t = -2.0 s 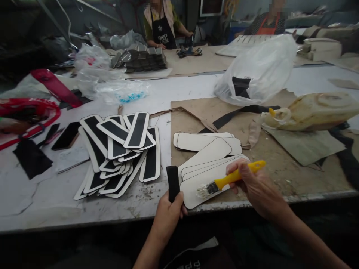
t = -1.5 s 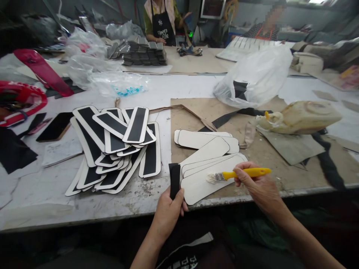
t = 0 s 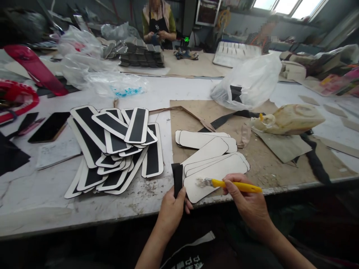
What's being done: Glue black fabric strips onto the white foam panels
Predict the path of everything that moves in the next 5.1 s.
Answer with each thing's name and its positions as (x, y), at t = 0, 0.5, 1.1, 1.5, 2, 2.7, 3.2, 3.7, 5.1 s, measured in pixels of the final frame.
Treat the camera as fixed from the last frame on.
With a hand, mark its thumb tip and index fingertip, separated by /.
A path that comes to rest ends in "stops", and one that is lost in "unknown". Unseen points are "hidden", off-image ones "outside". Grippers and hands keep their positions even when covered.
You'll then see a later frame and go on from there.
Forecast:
yellow-handled glue brush: (229, 185) (251, 173) (258, 179) (277, 176) (260, 198) (230, 214) (233, 201) (245, 179) (252, 164)
bunch of black fabric strips: (178, 180) (177, 180) (177, 179) (177, 179) (170, 182) (198, 197) (203, 197) (170, 197) (181, 178)
black fabric strip: hidden hidden hidden hidden hidden hidden (221, 186) (237, 190) (218, 177)
left hand: (186, 185)/(188, 194) (188, 185)/(188, 194) (188, 185)/(189, 197) (189, 186)/(188, 193) (185, 187)/(184, 189) (213, 205)/(217, 217) (209, 204)/(214, 207) (186, 201)/(185, 205) (192, 186)/(187, 196)
right hand: (227, 183)/(226, 186) (248, 172)/(247, 173) (254, 178)/(253, 178) (276, 174)/(274, 173) (264, 189)/(253, 192) (208, 201)/(212, 203) (216, 187)/(219, 195) (226, 182)/(233, 187) (239, 166)/(245, 171)

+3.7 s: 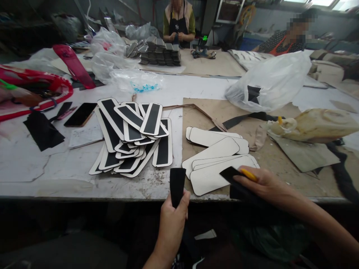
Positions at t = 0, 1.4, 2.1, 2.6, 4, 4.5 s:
yellow-handled glue brush: (254, 179) (263, 167) (252, 164) (264, 165) (282, 199) (284, 203)
bunch of black fabric strips: (177, 187) (189, 171) (189, 172) (189, 172) (163, 175) (163, 176)
white foam panel: (222, 176) (222, 176) (222, 176) (222, 176) (219, 185) (217, 186)
black fabric strip: (244, 188) (226, 175) (223, 176) (224, 177) (219, 185) (216, 186)
left hand: (192, 192)/(190, 197) (198, 180)/(193, 189) (200, 179)/(194, 190) (200, 179)/(193, 192) (176, 177)/(176, 173) unknown
right hand: (233, 179)/(240, 186) (248, 168)/(255, 173) (244, 167)/(247, 169) (257, 163)/(258, 167) (258, 182)/(267, 191) (262, 180)/(267, 193)

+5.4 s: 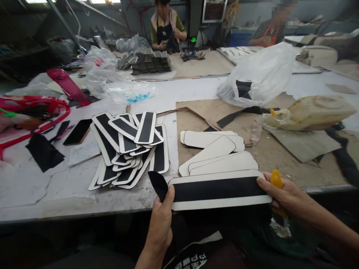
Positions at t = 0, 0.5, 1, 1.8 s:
white foam panel: (219, 190) (213, 190) (214, 190) (211, 190)
black fabric strip: (219, 189) (213, 189) (214, 189) (211, 190)
right hand: (256, 180)/(264, 193) (253, 179)/(259, 188) (253, 180)/(258, 189) (253, 180)/(254, 188)

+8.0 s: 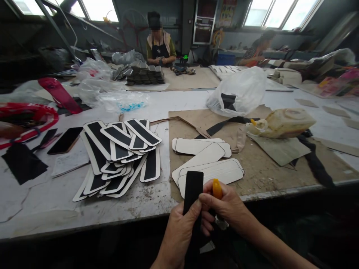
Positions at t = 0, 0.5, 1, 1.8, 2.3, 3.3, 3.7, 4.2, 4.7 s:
yellow-handled glue brush: (219, 202) (232, 199) (216, 178) (194, 181) (241, 167) (241, 169) (240, 169) (249, 168) (263, 178)
bunch of black fabric strips: (193, 192) (204, 200) (168, 186) (177, 176) (176, 177) (176, 178) (176, 179) (176, 178) (172, 183)
white foam panel: (213, 176) (213, 176) (213, 176) (213, 176) (213, 176) (213, 176) (213, 176) (213, 176) (211, 183)
black fabric strip: hidden (216, 179) (209, 187) (198, 186) (209, 178) (210, 178) (208, 178) (209, 180) (211, 183)
left hand: (203, 198)/(208, 207) (207, 208)/(211, 216) (179, 195)/(177, 197) (184, 184)/(181, 192) (185, 183)/(181, 195) (186, 183)/(181, 196) (186, 183)/(181, 196) (186, 183)/(181, 197) (181, 188)/(177, 199)
right hand: (203, 194)/(207, 198) (216, 182)/(222, 189) (206, 179)/(216, 185) (195, 184)/(198, 183) (231, 168)/(234, 171) (230, 168)/(233, 170) (229, 168)/(235, 170) (242, 165)/(245, 170) (241, 168)/(247, 173)

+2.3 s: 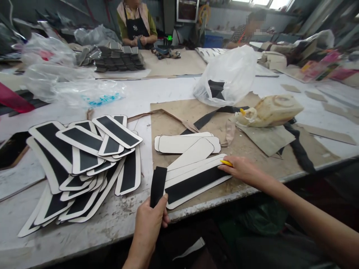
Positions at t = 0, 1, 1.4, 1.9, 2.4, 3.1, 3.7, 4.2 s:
yellow-handled glue brush: (230, 164) (230, 165) (229, 165) (238, 163) (253, 177) (253, 187) (257, 194) (255, 200)
bunch of black fabric strips: (158, 186) (159, 187) (158, 187) (158, 187) (151, 197) (142, 211) (137, 209) (132, 212)
white foam panel: (197, 182) (197, 182) (197, 182) (197, 182) (198, 189) (195, 197) (201, 198) (197, 201)
black fabric strip: (196, 182) (197, 182) (196, 181) (197, 183) (198, 189) (196, 196) (201, 197) (197, 200)
left hand: (169, 192)/(165, 207) (170, 191)/(165, 207) (170, 191)/(166, 207) (170, 192)/(165, 208) (162, 203)/(159, 214) (157, 211)/(158, 221) (156, 212)/(156, 218) (151, 213)/(153, 205)
right hand: (220, 166)/(223, 168) (219, 166)/(222, 167) (218, 166)/(224, 166) (231, 161)/(234, 166) (230, 168)/(237, 171) (234, 172)/(237, 180) (235, 181)/(239, 188) (235, 186)/(237, 193)

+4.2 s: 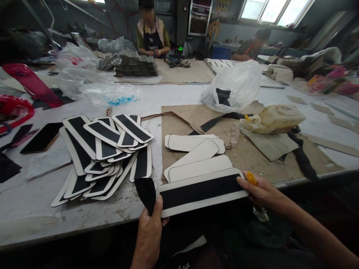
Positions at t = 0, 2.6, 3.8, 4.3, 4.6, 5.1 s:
yellow-handled glue brush: (255, 192) (271, 133) (270, 107) (267, 142) (208, 173) (239, 164)
bunch of black fabric strips: (146, 194) (167, 176) hidden hidden (166, 175) (168, 177)
white foam panel: (202, 192) (150, 132) stops
black fabric strip: (202, 191) (150, 132) stops
left hand: (163, 196)/(163, 192) (171, 179)/(170, 184) unknown
right hand: (238, 179)/(240, 187) (280, 117)/(267, 130) (261, 108)/(262, 108) (269, 134)/(262, 139) (211, 168)/(206, 170) (237, 159)/(236, 161)

